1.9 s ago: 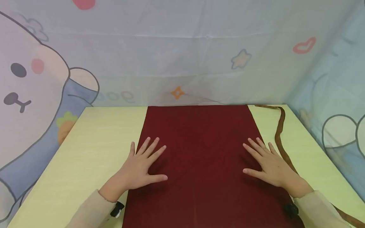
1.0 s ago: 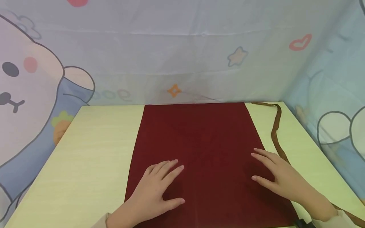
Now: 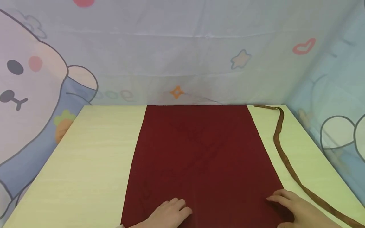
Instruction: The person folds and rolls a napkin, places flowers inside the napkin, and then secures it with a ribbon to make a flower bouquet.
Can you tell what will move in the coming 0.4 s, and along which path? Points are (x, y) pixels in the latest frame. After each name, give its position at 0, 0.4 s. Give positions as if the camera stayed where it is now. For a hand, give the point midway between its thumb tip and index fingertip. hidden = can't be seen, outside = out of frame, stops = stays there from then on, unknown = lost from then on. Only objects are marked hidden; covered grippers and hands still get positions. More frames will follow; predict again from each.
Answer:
right hand: (264, 206) (270, 214)

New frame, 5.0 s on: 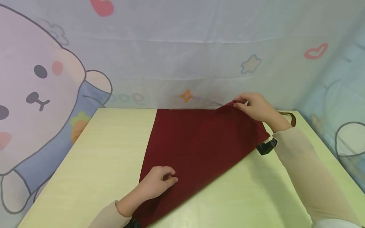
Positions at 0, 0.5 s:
left hand: (176, 175) (171, 170)
right hand: (229, 105) (219, 99)

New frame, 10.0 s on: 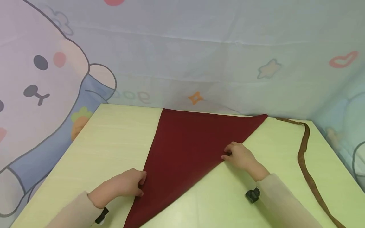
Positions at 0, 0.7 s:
left hand: (144, 186) (134, 220)

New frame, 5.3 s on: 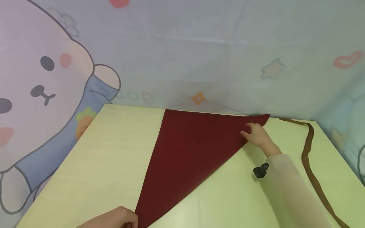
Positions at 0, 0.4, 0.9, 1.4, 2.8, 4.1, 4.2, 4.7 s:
right hand: (238, 128) (193, 153) (154, 207) (144, 221) (146, 222) (151, 216) (152, 216) (156, 210)

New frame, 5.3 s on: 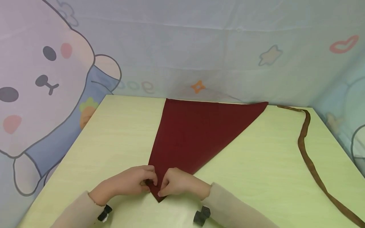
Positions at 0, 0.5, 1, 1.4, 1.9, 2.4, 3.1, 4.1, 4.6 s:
left hand: (153, 184) (157, 181) (158, 180) (156, 181) (160, 182) (161, 177) (165, 175) (166, 170) (167, 169)
right hand: (163, 190) (165, 188) (168, 190) (169, 190) (167, 193) (169, 187) (171, 187) (174, 180) (177, 178)

